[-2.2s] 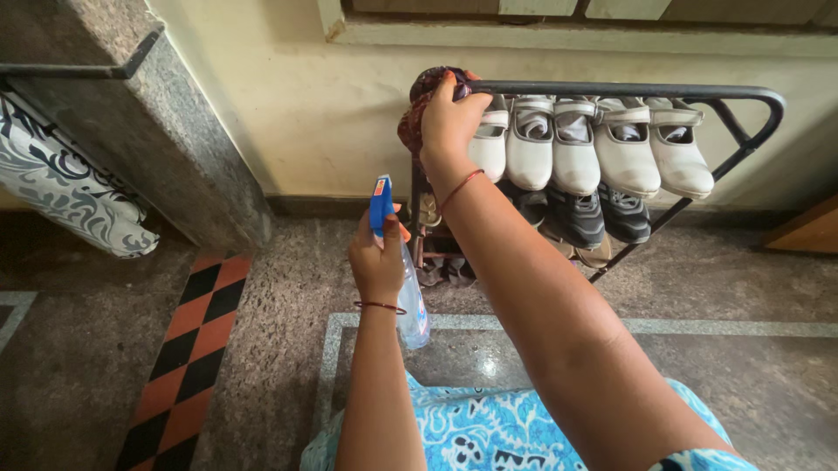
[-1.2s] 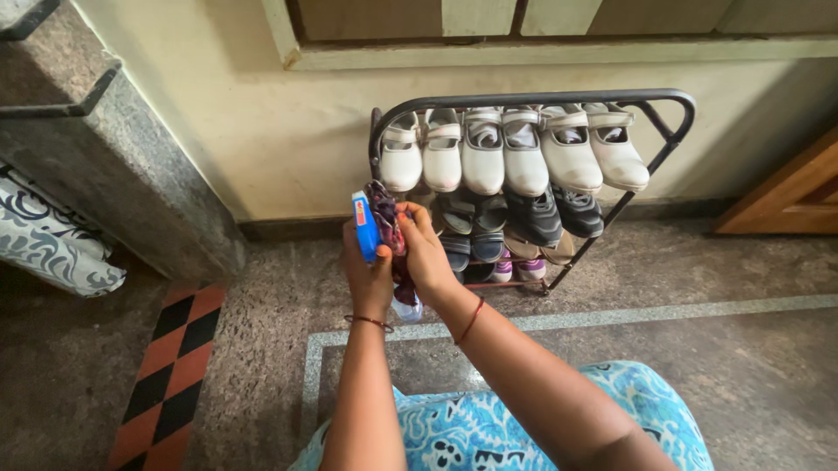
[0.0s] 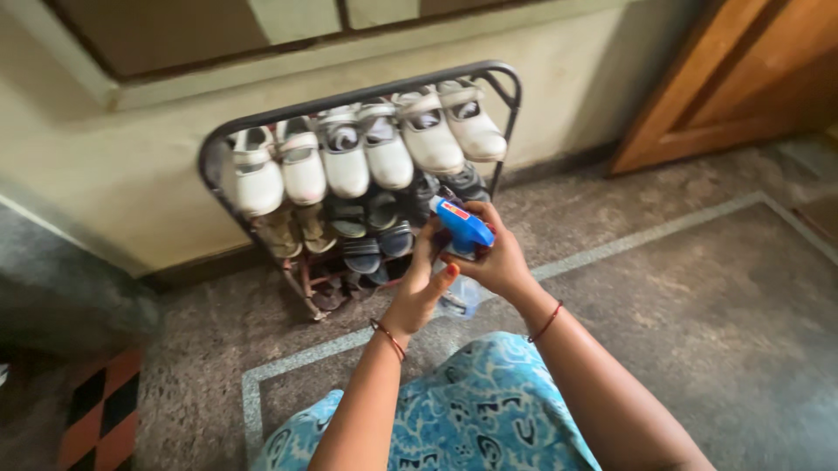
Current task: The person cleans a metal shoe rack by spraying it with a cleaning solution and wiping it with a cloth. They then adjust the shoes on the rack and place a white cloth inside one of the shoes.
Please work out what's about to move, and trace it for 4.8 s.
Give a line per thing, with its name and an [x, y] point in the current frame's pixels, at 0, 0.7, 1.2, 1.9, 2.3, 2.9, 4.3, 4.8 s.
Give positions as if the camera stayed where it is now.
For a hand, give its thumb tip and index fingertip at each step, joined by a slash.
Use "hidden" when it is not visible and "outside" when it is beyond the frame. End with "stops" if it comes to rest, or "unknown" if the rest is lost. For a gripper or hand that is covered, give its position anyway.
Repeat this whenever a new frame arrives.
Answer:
clear spray bottle with blue nozzle: [460, 264] [673, 305] [659, 329] [651, 338] [621, 341] stops
maroon patterned cloth: [469, 243] [643, 295] [636, 332] [647, 353] [628, 383] stops
metal shoe rack loaded with shoes: [367, 194] [367, 194] [367, 194] [367, 194] [367, 194] [367, 194] [370, 202] [374, 210]
left hand: [453, 266]/[440, 215] [628, 296]/[602, 268] [634, 307]/[619, 296] [635, 300]/[622, 298] [627, 289]/[615, 288] [374, 163]/[357, 143] [247, 178]/[244, 192] [301, 213]/[295, 223]
right hand: [444, 261]/[464, 210] [609, 309]/[644, 290] [606, 338]/[641, 324] [618, 363]/[653, 351] [636, 371]/[664, 363] [558, 194]/[560, 180] [354, 106]/[368, 108] [399, 103]/[396, 113]

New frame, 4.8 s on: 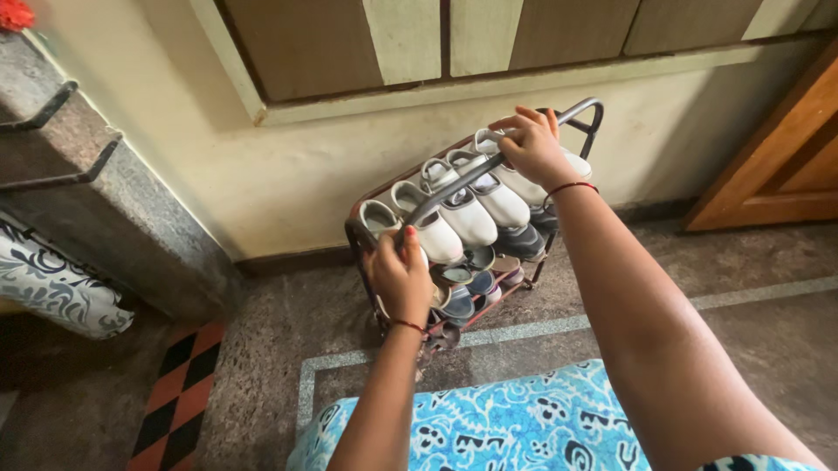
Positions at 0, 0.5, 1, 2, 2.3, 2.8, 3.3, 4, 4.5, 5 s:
metal shoe rack loaded with shoes: [465, 233] [471, 240] [474, 243] [468, 244] [480, 248] [488, 250] [496, 244] [473, 251] [460, 242] [466, 230]
left hand: [414, 227]/[405, 234] [378, 229]/[381, 229] [391, 229]/[383, 226] [468, 291]/[440, 280] [532, 319]/[480, 291] [512, 287]/[491, 273] [418, 253]/[424, 235] [427, 277]/[423, 269] [442, 299]/[431, 286] [484, 272]/[471, 267]
right hand: [505, 141]/[500, 149] [498, 147]/[571, 132] [465, 181]/[527, 156] [520, 201]/[545, 147] [549, 197]/[555, 135] [570, 185]/[566, 136] [563, 140]/[573, 144] [528, 128]/[534, 134] [510, 116]/[511, 117] [491, 164]/[489, 135]

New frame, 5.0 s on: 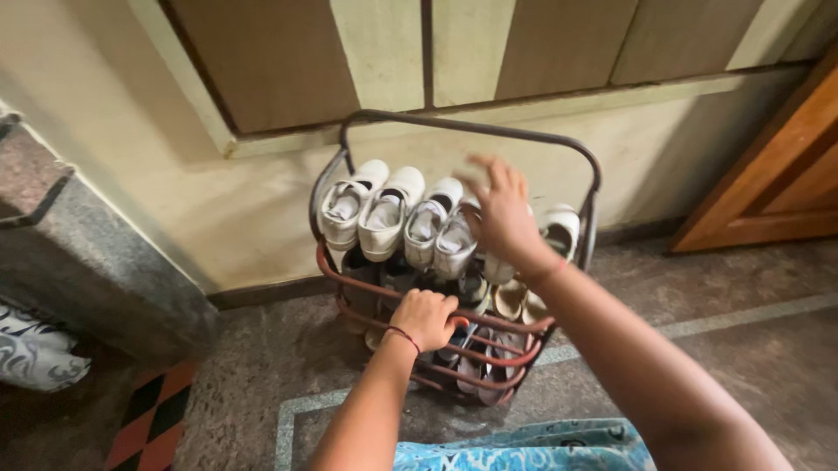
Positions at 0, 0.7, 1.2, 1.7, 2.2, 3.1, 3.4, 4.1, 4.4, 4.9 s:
clear spray bottle with blue nozzle: [700, 447] [700, 447] [700, 447] [700, 447] [700, 447] [700, 447] [700, 447] [700, 447] [700, 447] outside
metal shoe rack loaded with shoes: [443, 264] [434, 251] [431, 245] [426, 240] [426, 237] [426, 237] [422, 237] [442, 247] stops
left hand: [462, 321]/[448, 315] [464, 287]/[446, 290] [396, 282]/[377, 284] [399, 277]/[380, 280] [400, 276]/[380, 279] [398, 274]/[379, 275] [397, 274]/[383, 274] [672, 360]/[660, 331] outside/[780, 435] outside/[754, 470]
right hand: [466, 212]/[462, 182] [487, 299]/[501, 288] [486, 276]/[505, 279] [486, 262]/[504, 261] [488, 263]/[506, 262] [489, 260]/[499, 255] [502, 264]/[511, 241] [787, 432]/[785, 424] outside outside

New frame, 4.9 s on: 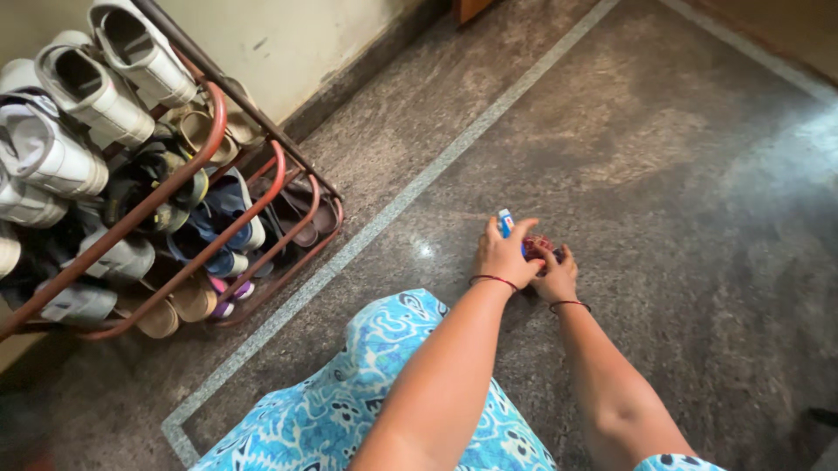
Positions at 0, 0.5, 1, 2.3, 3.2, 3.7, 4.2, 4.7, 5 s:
maroon patterned cloth: [538, 254] [544, 248] [576, 195] outside [137, 137] [35, 21] [66, 19] [16, 72] [49, 83]
left hand: [541, 265]/[531, 219] [550, 264]/[524, 232] [539, 256]/[519, 218] [90, 304]/[59, 289] [101, 250]/[97, 265] [96, 253]/[101, 268] [89, 255]/[95, 273] stops
right hand: [522, 274]/[537, 245] [520, 274]/[525, 266] [585, 203]/[589, 204] [87, 302]/[38, 293] [255, 95]/[254, 73] outside outside [198, 54]/[139, 18] [212, 52]/[172, 33]

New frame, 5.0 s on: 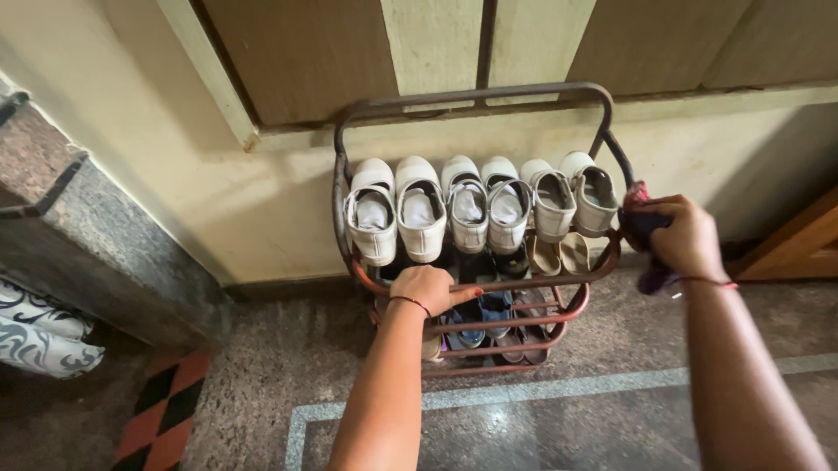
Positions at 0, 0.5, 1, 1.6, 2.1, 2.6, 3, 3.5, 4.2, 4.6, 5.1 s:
maroon patterned cloth: [644, 229] [570, 115] [447, 88] [306, 154] [310, 258] [261, 206] [508, 95] [483, 124] [652, 111] [657, 131] [626, 221]
left hand: [481, 293]/[444, 297] [481, 295]/[444, 294] [482, 294]/[447, 290] [458, 274]/[447, 272] [457, 264]/[440, 263] [471, 280]/[445, 278] [483, 297]/[447, 291] [482, 296]/[445, 296] stops
right hand: [658, 231]/[639, 205] [591, 91]/[599, 73] [444, 99]/[445, 88] [328, 149]/[309, 142] [304, 234]/[307, 234] [323, 209]/[278, 201] [511, 115]/[498, 98] [543, 146]/[519, 136] [653, 173]/[658, 129] [644, 172]/[642, 153] [667, 250]/[651, 216]

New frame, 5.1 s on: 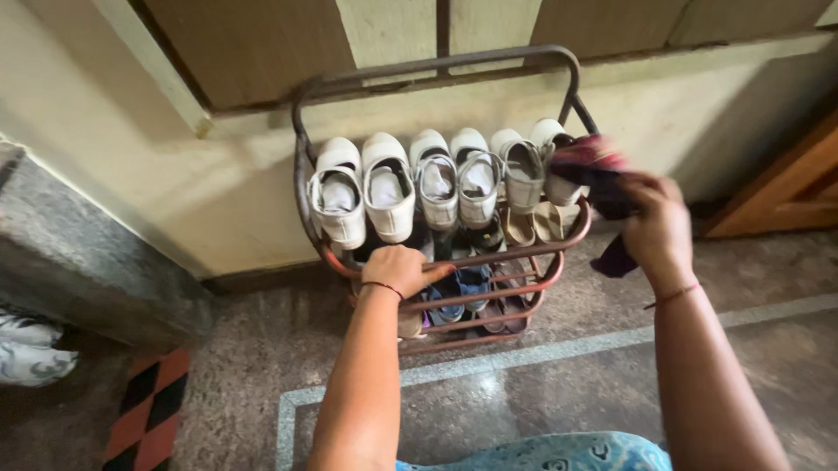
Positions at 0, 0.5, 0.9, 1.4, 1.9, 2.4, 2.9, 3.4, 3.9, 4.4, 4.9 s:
maroon patterned cloth: [597, 186] [630, 241] [593, 218] [550, 240] [535, 243] [545, 264] [485, 251] [438, 261] [404, 263] [362, 268] [415, 265]
left hand: [454, 274]/[420, 277] [455, 274]/[420, 277] [454, 274]/[420, 277] [454, 273]/[420, 277] [454, 273]/[419, 276] [450, 267]/[419, 270] [434, 247]/[421, 251] [435, 246]/[424, 247] [334, 259]/[315, 250] [339, 258]/[320, 253] [341, 257]/[322, 251]
right hand: [638, 211]/[621, 179] [676, 242]/[659, 218] [577, 248]/[585, 221] [515, 276]/[529, 243] [494, 280]/[506, 243] [549, 268]/[548, 240] [496, 276]/[500, 240] [421, 286]/[426, 251] [412, 288]/[406, 256] [364, 299]/[349, 263] [444, 285]/[426, 255]

